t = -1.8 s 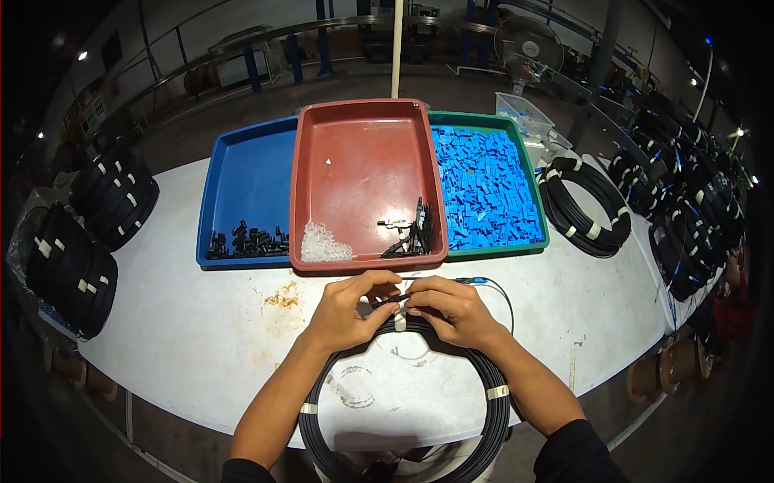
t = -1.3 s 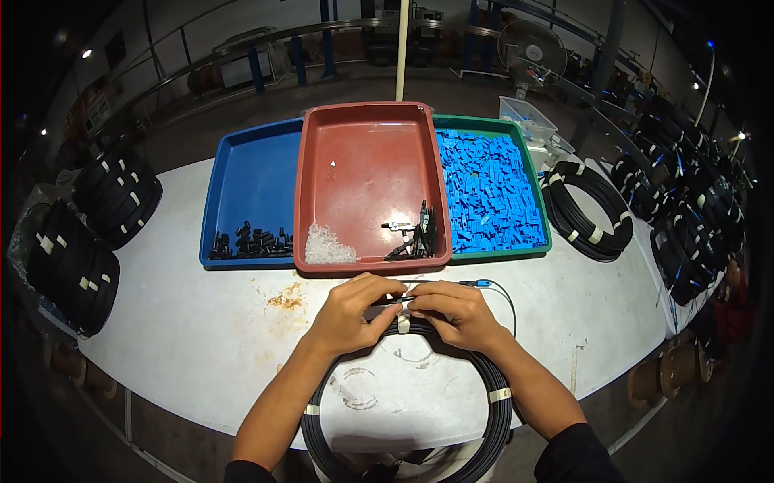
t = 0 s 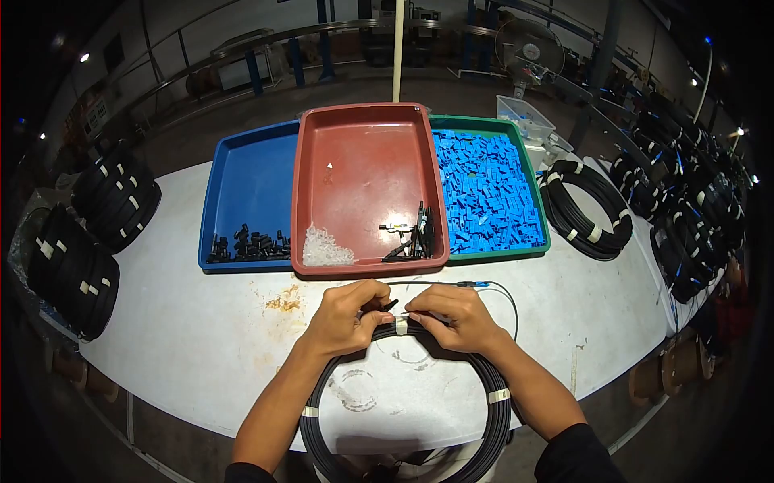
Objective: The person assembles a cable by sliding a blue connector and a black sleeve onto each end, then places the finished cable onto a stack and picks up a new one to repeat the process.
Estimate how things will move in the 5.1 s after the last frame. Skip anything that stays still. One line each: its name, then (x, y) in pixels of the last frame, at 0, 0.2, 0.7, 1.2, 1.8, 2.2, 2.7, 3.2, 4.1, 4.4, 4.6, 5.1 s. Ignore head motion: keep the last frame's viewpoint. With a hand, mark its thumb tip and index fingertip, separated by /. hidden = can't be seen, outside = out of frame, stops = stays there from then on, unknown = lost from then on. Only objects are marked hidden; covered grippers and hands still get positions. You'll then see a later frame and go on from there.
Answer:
black connector body: (388, 305) (390, 304) (390, 308) (392, 313) (388, 307) (388, 304) (396, 307) (407, 304) (407, 318) (410, 313) hidden hidden
left hand: (386, 313)/(384, 300) (390, 311)/(385, 284) (391, 315)/(394, 297) (386, 316)/(393, 305) (400, 311)/(392, 291) (397, 308)/(375, 304) (401, 314)/(380, 315) (403, 317)/(402, 307) (403, 324)/(406, 318) (405, 320)/(405, 309) (406, 318)/(407, 307) (405, 324)/(406, 318)
right hand: (416, 317)/(412, 309) (417, 314)/(414, 307) (418, 310)/(416, 307) (417, 314)/(410, 307) (419, 309)/(412, 303) (422, 311)/(415, 287) (429, 313)/(422, 305) (422, 307)/(422, 296) (419, 320)/(421, 313) stops

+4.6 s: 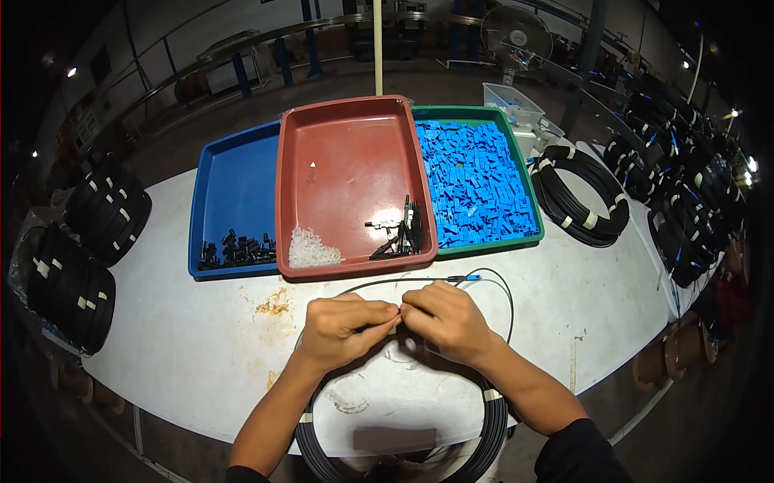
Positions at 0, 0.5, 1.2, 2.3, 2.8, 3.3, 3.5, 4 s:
left hand: (391, 319)/(392, 307) (391, 324)/(391, 318) (393, 323)/(395, 321) (391, 322)/(393, 315) (384, 326)/(393, 319) (388, 318)/(387, 310) (387, 313)/(384, 303) (375, 309)/(374, 277)
right hand: (408, 321)/(408, 311) (408, 325)/(408, 315) (410, 324)/(409, 316) (412, 320)/(407, 309) (405, 322)/(406, 314) (407, 318)/(403, 313) (413, 313)/(408, 303) (428, 318)/(395, 304)

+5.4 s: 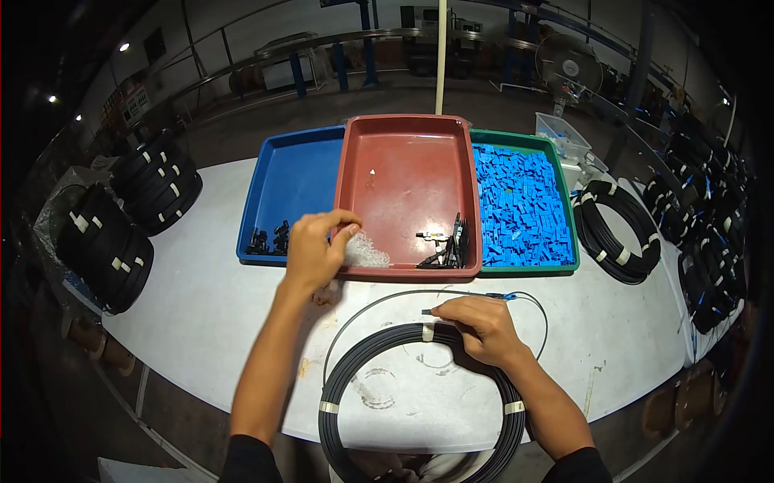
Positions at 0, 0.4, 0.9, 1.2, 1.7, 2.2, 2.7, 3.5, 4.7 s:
coiled black cable with tape bands: (422, 405) (421, 397) (417, 384) (414, 383) (418, 388) (422, 399) stops
small clear dust cap: hidden hidden hidden hidden hidden (388, 258) (423, 299) (425, 306) (418, 318)
left hand: (353, 230)/(355, 223) (355, 231)/(366, 227) (359, 243)/(368, 239) (360, 243)/(368, 240) (366, 239)/(366, 238) (385, 257)/(386, 255) (414, 296)/(415, 272) (417, 306)/(415, 284) (409, 311)/(424, 307)
right hand: (453, 324)/(437, 310) (456, 325)/(434, 314) (455, 326)/(433, 314) (455, 326)/(433, 314) (455, 326)/(433, 315) (462, 323)/(440, 309) (471, 314)/(450, 300) (468, 320)/(445, 305) (456, 326)/(437, 315)

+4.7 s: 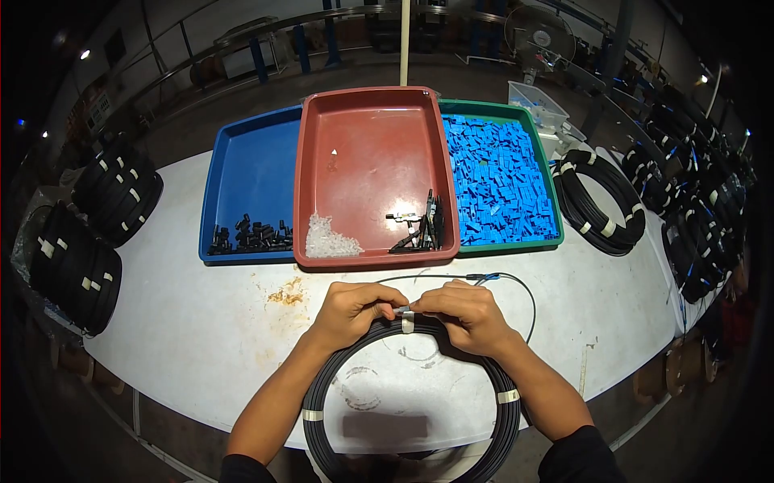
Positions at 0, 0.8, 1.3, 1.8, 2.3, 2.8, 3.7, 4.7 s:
coiled black cable with tape bands: (411, 401) (412, 401) (436, 393) (442, 360) (444, 353) (446, 353) (419, 396) (414, 405)
black connector body: (405, 309) (403, 312) (421, 287) (422, 283) (430, 275) (461, 247) (441, 266) (413, 303)
blue connector housing: hidden hidden hidden hidden hidden (486, 179) (419, 241) (400, 304)
left hand: (385, 303)/(401, 298) (385, 305)/(401, 304) (406, 284)/(401, 269) (475, 193)/(490, 188) (485, 192)/(495, 187) (486, 181)/(484, 170) (421, 249)/(409, 234) (405, 310)/(394, 284)
right hand: (438, 316)/(416, 308) (433, 320)/(415, 309) (441, 302)/(430, 286) (445, 301)/(431, 281) (450, 296)/(435, 276) (480, 270)/(470, 246) (460, 278)/(449, 265) (434, 314)/(424, 300)

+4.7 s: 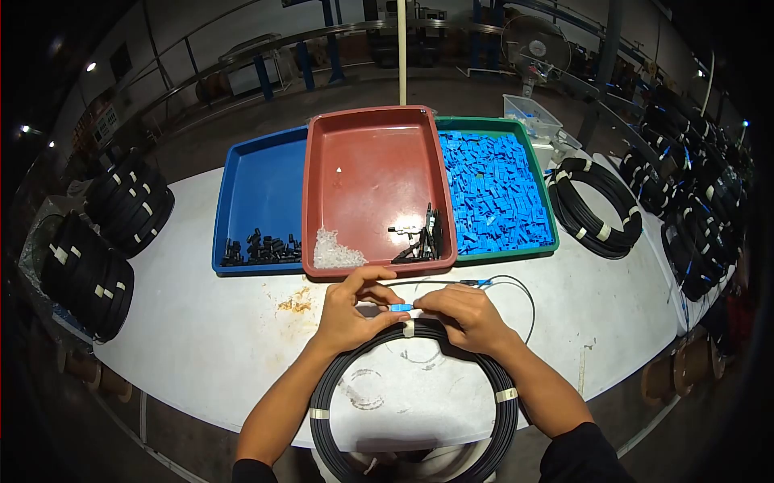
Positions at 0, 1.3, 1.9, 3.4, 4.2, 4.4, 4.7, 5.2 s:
blue connector housing: (400, 308) (402, 317) hidden hidden hidden hidden (386, 323) (387, 325)
left hand: (404, 313)/(394, 290) (405, 321)/(405, 291) (406, 322)/(410, 311) (413, 323)/(416, 316) (409, 325)/(412, 317) (410, 331)/(418, 321) (409, 324)/(409, 314) (408, 323)/(410, 316)
right hand: (432, 318)/(422, 304) (429, 317)/(432, 310) (422, 318)/(429, 310) (432, 326)/(429, 317) stops

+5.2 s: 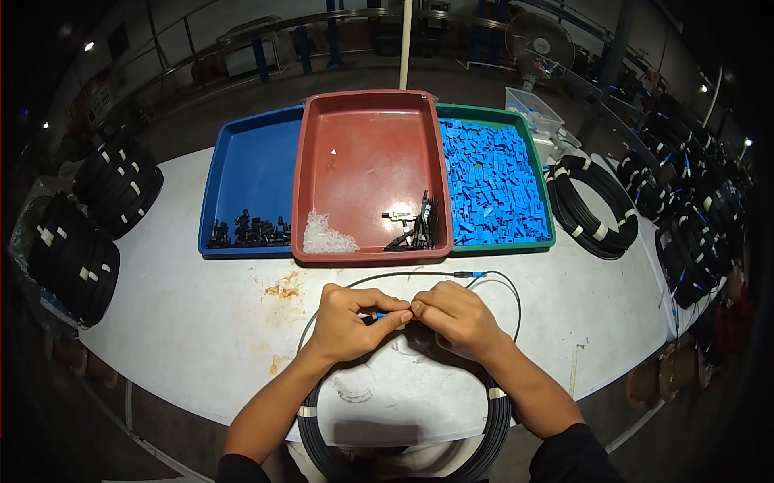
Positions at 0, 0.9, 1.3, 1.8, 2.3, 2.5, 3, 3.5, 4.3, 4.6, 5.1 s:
left hand: (401, 314)/(404, 307) (402, 321)/(403, 310) (401, 323)/(405, 319) (398, 319)/(408, 317) (397, 322)/(405, 319) (398, 323)/(402, 308) (402, 318)/(400, 310) (400, 322)/(400, 318) (400, 319)/(402, 312) (406, 324)/(405, 322) (406, 327)/(406, 324)

